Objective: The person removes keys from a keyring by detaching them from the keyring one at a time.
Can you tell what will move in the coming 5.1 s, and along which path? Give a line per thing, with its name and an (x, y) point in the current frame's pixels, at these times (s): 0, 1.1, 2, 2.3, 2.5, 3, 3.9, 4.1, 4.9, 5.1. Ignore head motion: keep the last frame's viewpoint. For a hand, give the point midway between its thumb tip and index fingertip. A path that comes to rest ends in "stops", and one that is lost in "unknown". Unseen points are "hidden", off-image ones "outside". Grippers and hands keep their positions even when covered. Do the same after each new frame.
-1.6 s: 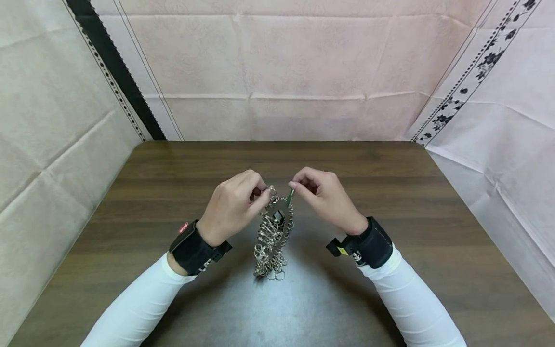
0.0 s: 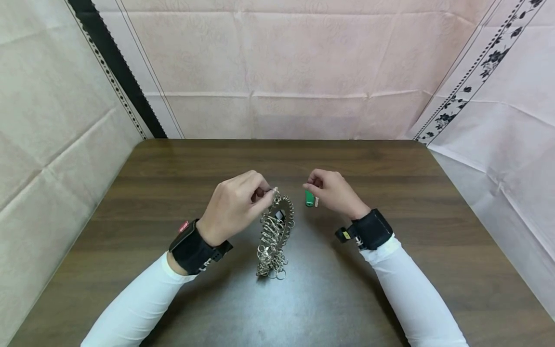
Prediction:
large metal key organizer ring with many small rings: (275, 236) (275, 240) (303, 232) (302, 235) (304, 235) (303, 242) (305, 227) (304, 223) (281, 230) (279, 234)
key with red tag: hidden hidden (284, 207) hidden hidden hidden (274, 209) (270, 208) hidden hidden
left hand: (267, 193) (270, 199) (281, 200) (284, 202) (284, 202) (280, 202) (272, 189) (270, 185) (269, 189) (271, 191)
right hand: (304, 187) (279, 201) (307, 184) (310, 185) (310, 186) (307, 190) (309, 184) (307, 185) (285, 208) (280, 216)

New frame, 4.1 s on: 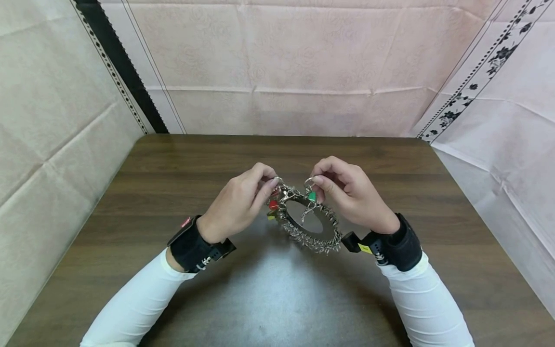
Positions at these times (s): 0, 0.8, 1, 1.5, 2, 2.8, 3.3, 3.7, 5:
large metal key organizer ring with many small rings: (308, 220) (284, 227) (283, 231) (286, 233) (287, 234) (290, 238) stops
key with red tag: (273, 204) hidden hidden hidden (255, 195) (263, 195) stops
left hand: (274, 181) (273, 185) (274, 188) (280, 193) (280, 192) (281, 194) (279, 194) (283, 199) (280, 194)
right hand: (311, 182) (288, 205) (284, 213) (280, 203) (283, 198) (286, 192) (287, 197) stops

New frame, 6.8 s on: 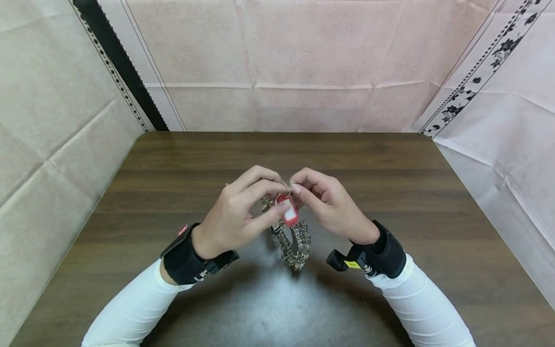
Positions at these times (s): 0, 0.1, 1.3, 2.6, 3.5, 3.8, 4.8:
key with red tag: (288, 210) (290, 209) (288, 210) (292, 209) (294, 211) (291, 209) (299, 214)
left hand: (287, 196) (279, 187) (272, 190) (273, 188) (270, 193) stops

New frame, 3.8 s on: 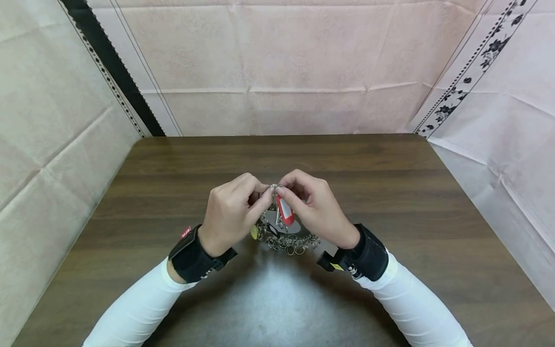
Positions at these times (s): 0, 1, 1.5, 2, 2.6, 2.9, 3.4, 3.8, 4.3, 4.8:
large metal key organizer ring with many small rings: (286, 229) (288, 233) (284, 233) (283, 234) (283, 235) (283, 238) (283, 240) (278, 239) (278, 232) (279, 235)
key with red tag: (285, 210) (293, 215) (282, 212) (282, 213) (287, 215) (288, 220) (291, 221) (292, 218) stops

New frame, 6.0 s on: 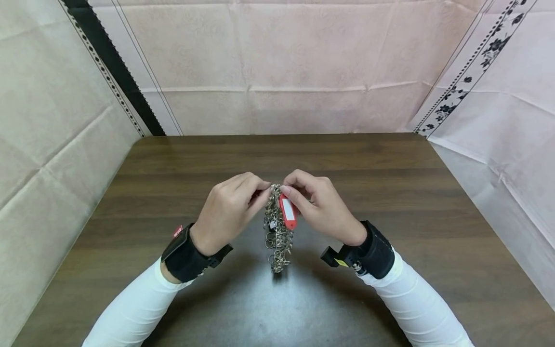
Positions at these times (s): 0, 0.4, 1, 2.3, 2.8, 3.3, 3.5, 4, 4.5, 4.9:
key with red tag: (288, 211) (288, 208) (271, 215) (305, 193) (303, 195) (294, 202) stops
right hand: (280, 193) (281, 195) (275, 199) (304, 183) (308, 186) (308, 188) (302, 187) (282, 195) (269, 206) (270, 205)

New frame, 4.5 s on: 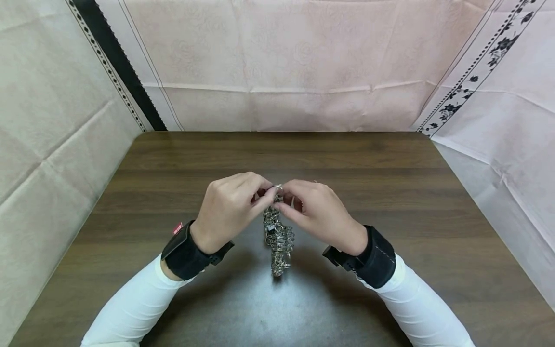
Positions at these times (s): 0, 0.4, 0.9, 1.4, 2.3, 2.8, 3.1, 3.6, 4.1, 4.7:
large metal key organizer ring with many small rings: (278, 233) (282, 234) (293, 228) (296, 228) (297, 224) (284, 223) (282, 224) (280, 228) (280, 238) (285, 234)
left hand: (267, 189) (271, 190) (276, 194) (278, 201) (265, 183) (267, 182) (270, 183) (271, 185) (277, 192) (278, 191)
right hand: (275, 203) (276, 203) (288, 196) (291, 193) (290, 193) (282, 202) (279, 208) (279, 207) (282, 199) (287, 193)

